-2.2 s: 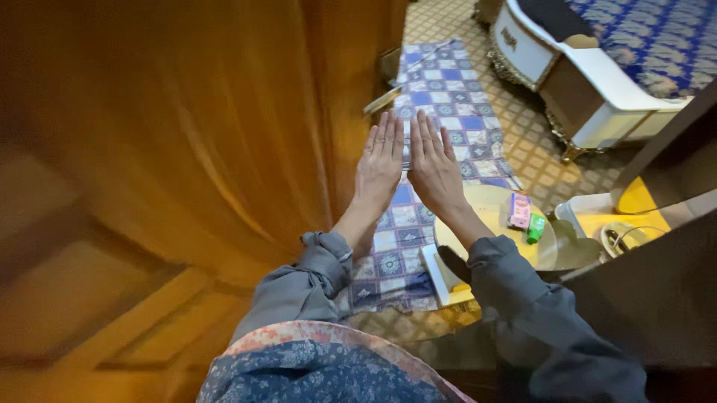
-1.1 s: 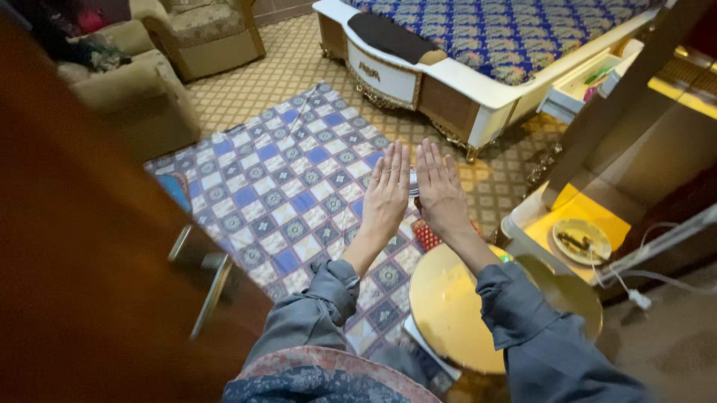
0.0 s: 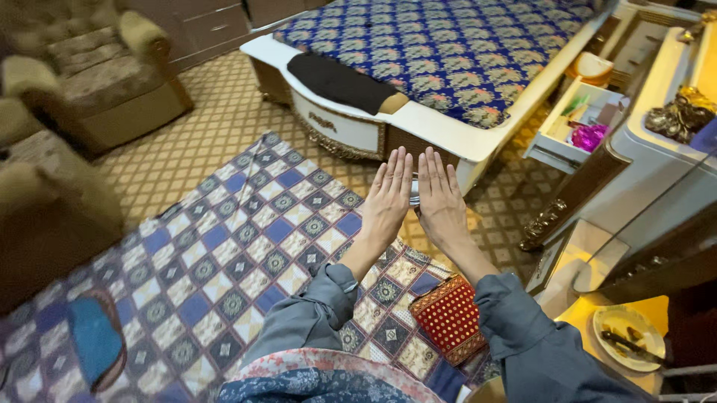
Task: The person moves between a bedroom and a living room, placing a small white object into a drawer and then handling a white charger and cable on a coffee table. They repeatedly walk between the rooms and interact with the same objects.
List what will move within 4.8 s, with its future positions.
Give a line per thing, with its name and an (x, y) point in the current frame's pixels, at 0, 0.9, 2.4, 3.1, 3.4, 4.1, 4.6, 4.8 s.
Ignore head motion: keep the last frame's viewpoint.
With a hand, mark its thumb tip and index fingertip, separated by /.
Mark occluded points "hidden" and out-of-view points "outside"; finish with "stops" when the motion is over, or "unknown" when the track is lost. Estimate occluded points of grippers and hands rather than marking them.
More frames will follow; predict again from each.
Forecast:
white charger with coiled cable: (414, 191) (463, 101) (588, 52) (588, 97) (575, 120) (563, 153) (562, 157) (561, 160)
left hand: (397, 192)/(406, 156) (456, 109)/(468, 80) (580, 64)/(604, 37) (573, 104)/(593, 92) (557, 126)/(579, 115) (549, 151)/(567, 148) (546, 157)/(568, 152) (546, 161)/(563, 156)
right hand: (420, 202)/(425, 157) (468, 125)/(479, 82) (580, 76)/(607, 50) (582, 111)/(601, 93) (570, 130)/(589, 117) (558, 164)/(566, 159) (551, 165)/(567, 165) (549, 164)/(564, 169)

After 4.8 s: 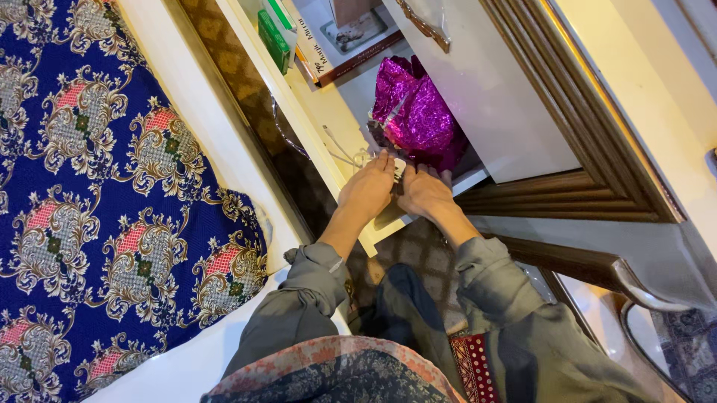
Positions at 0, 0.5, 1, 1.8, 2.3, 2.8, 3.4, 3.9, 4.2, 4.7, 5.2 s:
white charger with coiled cable: (398, 169) (398, 179) (398, 170) (395, 176) (389, 172) (382, 194) (387, 202) stops
left hand: (385, 194)/(388, 155) (379, 199)/(384, 191) (382, 192)/(395, 164) (381, 191)/(392, 174) (373, 196)/(383, 178) (368, 183)/(379, 142) (365, 169)/(376, 112) (374, 163)/(389, 63) (410, 170)/(374, 35) (464, 256)/(415, 109) unknown
right hand: (397, 197)/(411, 168) (412, 196)/(412, 184) (416, 192)/(415, 165) (404, 184)/(409, 182) (377, 204)/(387, 195) (380, 184)/(384, 158) (387, 177)/(396, 111) (402, 162)/(426, 57) (418, 161)/(489, 12) (498, 246)/outside unknown

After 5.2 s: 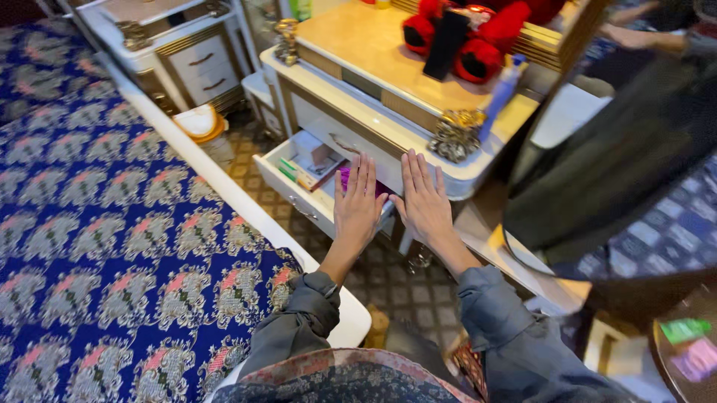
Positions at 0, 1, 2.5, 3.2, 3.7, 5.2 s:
left hand: (386, 195)/(369, 160) (633, 328)/(652, 278) outside outside outside outside
right hand: (390, 198)/(407, 156) (637, 329)/(706, 300) outside outside outside outside

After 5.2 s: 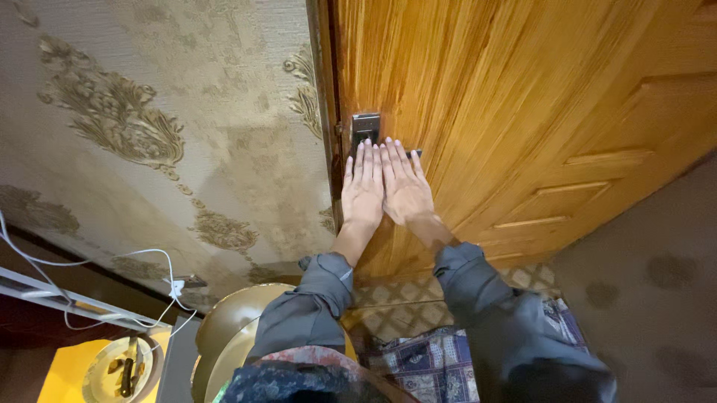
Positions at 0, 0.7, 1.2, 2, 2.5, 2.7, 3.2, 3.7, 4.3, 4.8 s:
wooden panel door with lever handle: (504, 129) (512, 155) (528, 194) (588, 301) (645, 353) (664, 371) outside outside stops
left hand: (374, 181)/(376, 146) (386, 211)/(390, 175) (409, 272)/(423, 234) outside outside outside outside outside outside/(696, 370) (614, 284)/(645, 246)
right hand: (386, 184)/(384, 146) (397, 217)/(400, 176) (420, 283)/(435, 232) outside outside outside outside outside outside (625, 294)/(695, 283)

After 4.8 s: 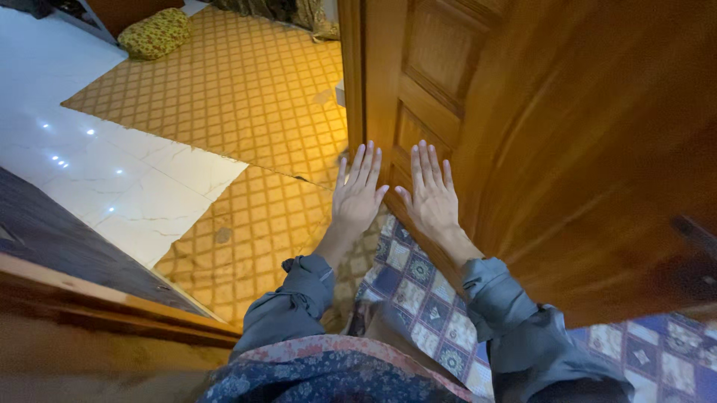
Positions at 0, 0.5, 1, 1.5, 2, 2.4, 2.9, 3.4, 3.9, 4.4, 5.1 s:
left hand: (387, 188)/(377, 150) (348, 121)/(337, 86) (322, 85)/(309, 51) (269, 53)/(256, 21) (227, 39)/(213, 8) (212, 12)/outside outside outside outside outside outside
right hand: (397, 189)/(418, 149) (354, 116)/(367, 79) (329, 82)/(336, 45) (271, 52)/(278, 18) (230, 39)/(237, 8) (216, 12)/outside outside outside outside outside outside

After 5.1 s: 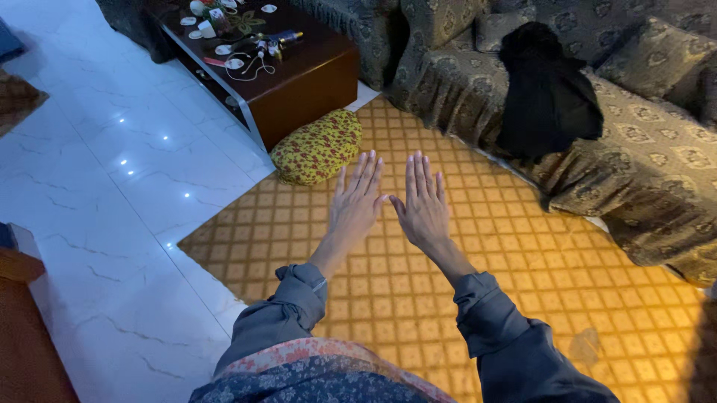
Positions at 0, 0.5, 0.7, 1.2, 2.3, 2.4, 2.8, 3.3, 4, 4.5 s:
left hand: (387, 197)/(379, 159) (303, 150)/(293, 113) (284, 137)/(276, 101) (249, 80)/(239, 47) (194, 14)/outside (187, 8)/outside (178, 10)/outside outside outside (203, 12)/outside
right hand: (390, 197)/(412, 158) (305, 150)/(324, 115) (286, 134)/(303, 99) (255, 82)/(265, 47) (197, 16)/outside (193, 14)/outside (185, 15)/outside (195, 4)/outside (204, 1)/outside (201, 12)/outside

